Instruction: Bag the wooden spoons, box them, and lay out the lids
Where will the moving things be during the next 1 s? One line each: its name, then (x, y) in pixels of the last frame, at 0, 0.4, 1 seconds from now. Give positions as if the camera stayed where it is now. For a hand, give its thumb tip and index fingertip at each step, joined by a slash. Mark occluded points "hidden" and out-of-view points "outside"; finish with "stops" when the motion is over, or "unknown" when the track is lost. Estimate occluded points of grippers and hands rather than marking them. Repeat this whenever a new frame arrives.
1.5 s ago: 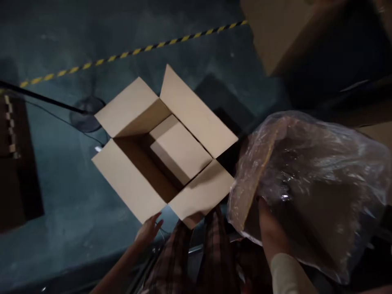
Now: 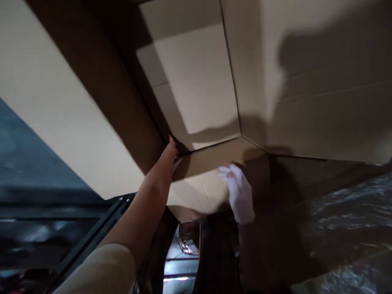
flat cardboard divider sheet: hidden (179, 74) outside
right hand: (225, 173)/(219, 166) (178, 144)/(191, 134) unknown

